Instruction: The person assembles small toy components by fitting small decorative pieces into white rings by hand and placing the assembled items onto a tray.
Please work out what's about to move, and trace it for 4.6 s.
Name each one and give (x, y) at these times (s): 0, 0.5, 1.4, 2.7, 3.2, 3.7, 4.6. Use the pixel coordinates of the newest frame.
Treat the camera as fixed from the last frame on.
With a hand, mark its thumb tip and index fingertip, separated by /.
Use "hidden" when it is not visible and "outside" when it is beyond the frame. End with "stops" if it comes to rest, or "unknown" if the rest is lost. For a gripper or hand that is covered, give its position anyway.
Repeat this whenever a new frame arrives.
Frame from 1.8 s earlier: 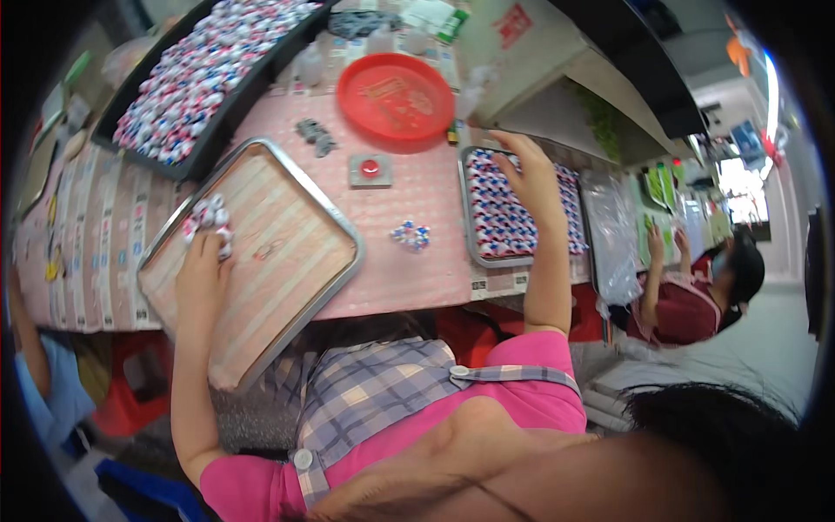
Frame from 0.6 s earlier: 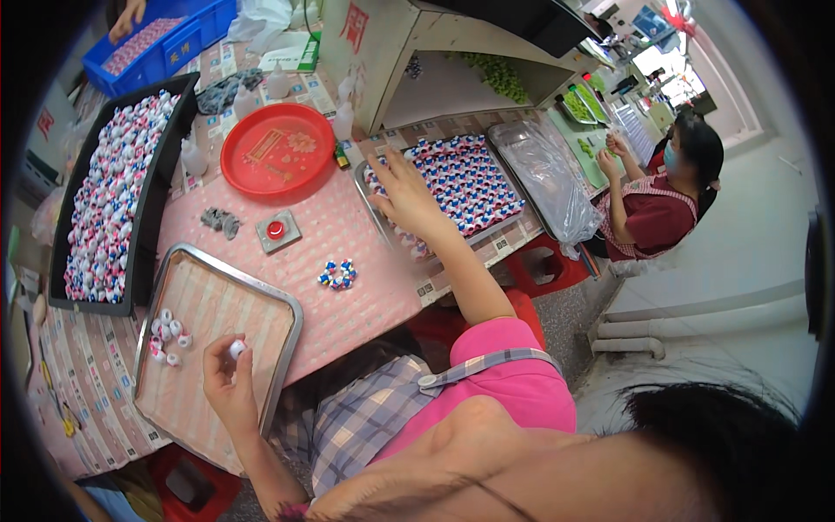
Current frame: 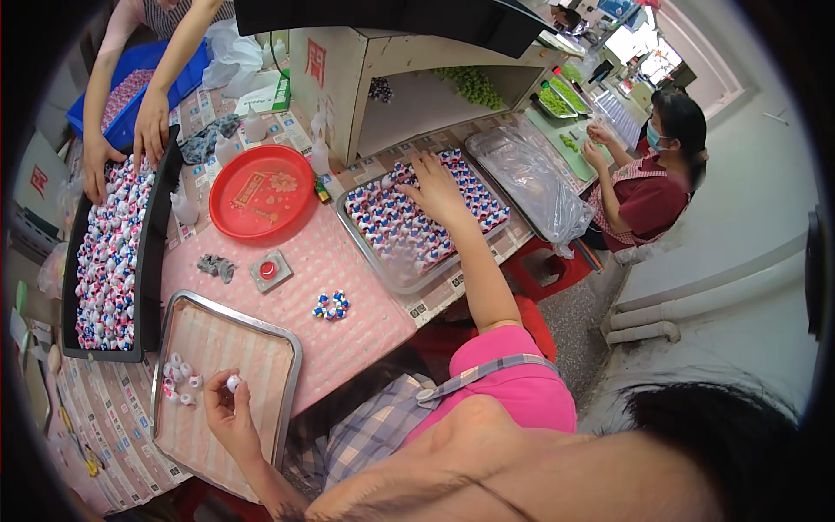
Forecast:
white round toy body with pink marks: (234, 382) (241, 383) (279, 340) (274, 340) (261, 344) (268, 342) (265, 349)
small blue and white toy piece: hidden hidden hidden (289, 333) (275, 263) (272, 298) (267, 345)
left hand: (242, 384)/(230, 373) (247, 383)/(238, 373) (283, 349)/(273, 330) (286, 344)/(265, 331) (259, 353)/(252, 331) (273, 350)/(261, 333) (268, 351)/(252, 335)
right hand: (402, 187)/(416, 156) (421, 179)/(436, 154) (331, 293)/(322, 288) (293, 337)/(287, 328) (280, 260)/(274, 256) (277, 298)/(268, 292) (276, 348)/(260, 336)

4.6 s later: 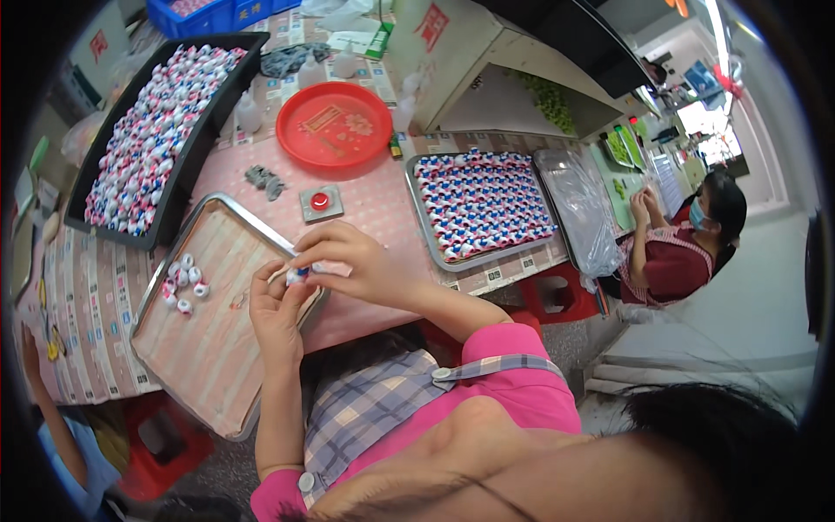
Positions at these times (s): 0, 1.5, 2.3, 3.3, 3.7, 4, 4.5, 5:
white round toy body with pink marks: (292, 277) (426, 214) hidden hidden hidden hidden hidden hidden
white round toy body with pink marks: (184, 307) (192, 308) (321, 279) (301, 270) (307, 269) (315, 276) (320, 276) (462, 169)
small blue and white toy piece: (303, 271) (421, 211) hidden hidden hidden hidden hidden hidden
small blue and white toy piece: hidden hidden (339, 256) (329, 193) (314, 255) (317, 270) (324, 263) (464, 166)
left hand: (297, 279)/(283, 258) (195, 318)/(190, 304) (324, 285)/(314, 261) (306, 278)/(294, 260) (314, 280)/(301, 262) (320, 289)/(308, 270) (326, 289)/(307, 265) (187, 320)/(180, 307)
right hand: (311, 278)/(300, 260) (407, 217)/(402, 208) (343, 262)/(340, 254) (337, 193)/(330, 187) (320, 258)/(311, 249) (324, 273)/(315, 268) (330, 274)/(319, 252) (454, 175)/(458, 162)

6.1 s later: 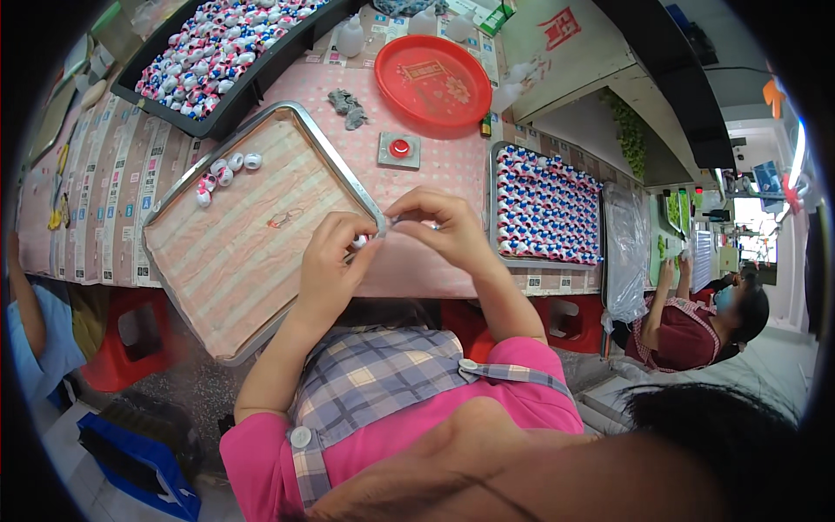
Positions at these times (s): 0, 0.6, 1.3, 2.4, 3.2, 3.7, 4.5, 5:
white round toy body with pink marks: (360, 240) (354, 238) (344, 221) (357, 236) (362, 237) (360, 236) (357, 235) (349, 227)
small blue and white toy piece: (389, 223) (382, 226) (406, 147) (366, 228) (379, 231) (377, 232) (366, 228) (358, 219)
left hand: (378, 243)/(372, 232) (371, 237)/(368, 228) (354, 225)/(356, 202) (364, 241)/(360, 222) (372, 242)/(367, 224) unknown
right hand: (401, 229)/(392, 213) (389, 234)/(382, 220) (411, 148)/(409, 143) (375, 238)/(369, 227) (384, 242)/(378, 230) (383, 243)/(377, 230) (535, 150)/(531, 138) (597, 175)/(590, 164)

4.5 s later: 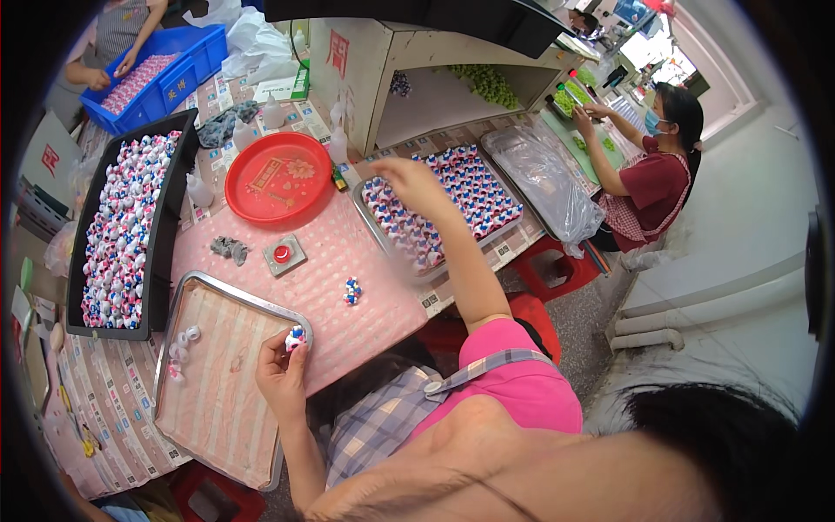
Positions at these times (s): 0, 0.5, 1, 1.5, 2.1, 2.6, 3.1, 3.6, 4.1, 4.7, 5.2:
white round toy body with pink marks: (295, 342) (286, 339) (285, 338) (285, 335) (287, 337) (283, 339) (290, 336) (311, 322) (335, 247) (393, 193) hidden
small blue and white toy piece: (296, 333) (287, 330) (287, 330) (286, 327) (289, 329) (287, 331) (294, 329) (319, 314) (342, 240) (396, 188) hidden
assembled white, blue and pink toy: hidden (458, 150) (469, 146) (459, 148) (390, 192) (370, 193) (363, 195) (363, 195) hidden hidden hidden
left hand: (302, 344)/(290, 330) (293, 342)/(283, 329) (290, 341)/(280, 327) (292, 339)/(282, 327) (292, 340)/(281, 328) (290, 343)/(279, 330) (300, 341)/(287, 326) (319, 329)/(310, 317) (321, 339)/(285, 319) (214, 391)/(201, 382) (189, 367)/(185, 361)
right hand: (386, 170)/(377, 163) (463, 141)/(452, 137) (480, 140)/(468, 133) (460, 145)/(454, 140) (392, 198)/(392, 185) (374, 196)/(369, 189) (381, 174)/(376, 167) (327, 316)/(314, 309) (346, 257)/(340, 241) (394, 196)/(392, 183) (367, 278)/(355, 279)

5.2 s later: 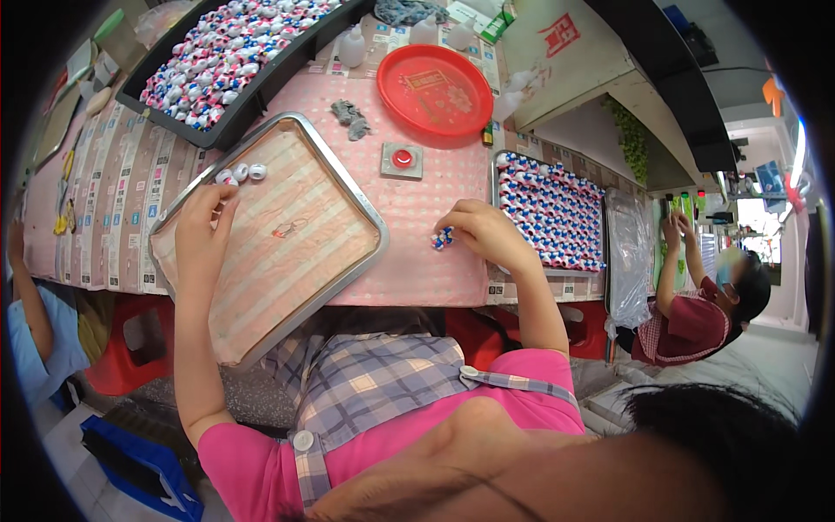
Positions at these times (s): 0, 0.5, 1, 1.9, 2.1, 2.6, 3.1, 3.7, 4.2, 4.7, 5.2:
white round toy body with pink marks: (257, 171) (263, 169) (362, 248) (371, 226) (365, 226) (369, 225) (379, 237) (448, 201) (550, 180) hidden hidden
white round toy body with pink marks: (211, 206) (211, 206) (211, 206) (211, 206) (211, 206) (211, 206) (211, 206) (211, 206) (211, 206) (208, 205) (352, 237)
small blue and white toy piece: (447, 232) (452, 208) (400, 228) (413, 156) (410, 158) (401, 191) (389, 231) (457, 196) (555, 177) hidden hidden
left hand: (233, 200)/(232, 192) (263, 176)/(261, 163) (373, 256)/(374, 237) (378, 237)/(374, 214) (374, 235)/(367, 213) (373, 235)/(367, 215) (383, 245)/(377, 231) (388, 257)/(368, 214) (196, 211)/(189, 192) (214, 209)/(204, 185) (357, 247)/(354, 222)
right hand: (460, 232)/(449, 225) (453, 217)/(456, 202) (405, 237)/(393, 217) (425, 156)/(421, 147) (416, 158)/(412, 152) (406, 194)/(399, 183) (395, 237)/(386, 226) (459, 211)/(458, 192) (546, 186)/(554, 175) (549, 188)/(550, 179) (440, 242)/(436, 230)

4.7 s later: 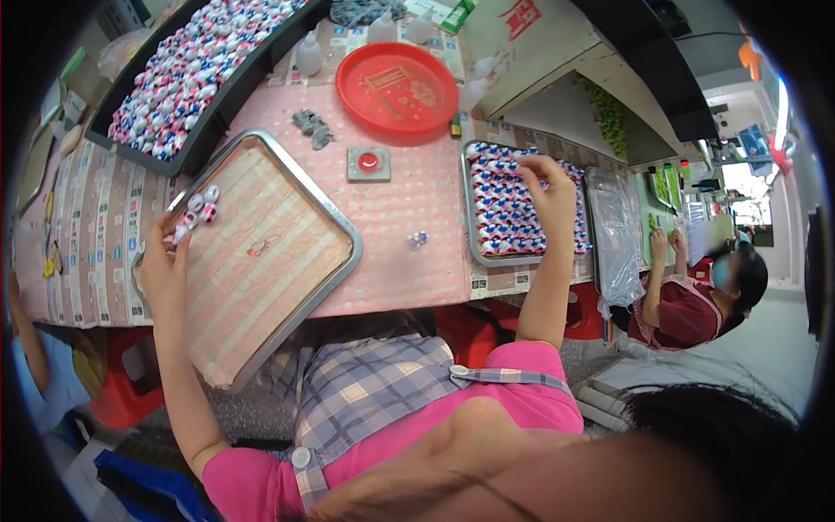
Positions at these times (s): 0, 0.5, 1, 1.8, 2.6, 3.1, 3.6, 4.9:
white round toy body with pink marks: (179, 235) (320, 249) (338, 244) (345, 249) (322, 231) (332, 231) (345, 244) hidden
small blue and white toy piece: hidden (408, 236) (401, 222) (374, 243) (371, 159) (349, 220) (357, 235) hidden
left hand: (186, 238)/(173, 216) (327, 259)/(322, 234) (345, 252)/(345, 232) (360, 254)/(362, 246) (314, 237)/(324, 214) (338, 242)/(331, 221) (350, 256)/(340, 238) (229, 219)/(221, 199)
right hand: (520, 172)/(520, 163) (413, 242)/(407, 230) (407, 226)/(401, 210) (376, 255)/(372, 238) (378, 159)/(374, 154) (356, 225)/(349, 213) (362, 243)/(353, 229) (414, 228)/(418, 213)

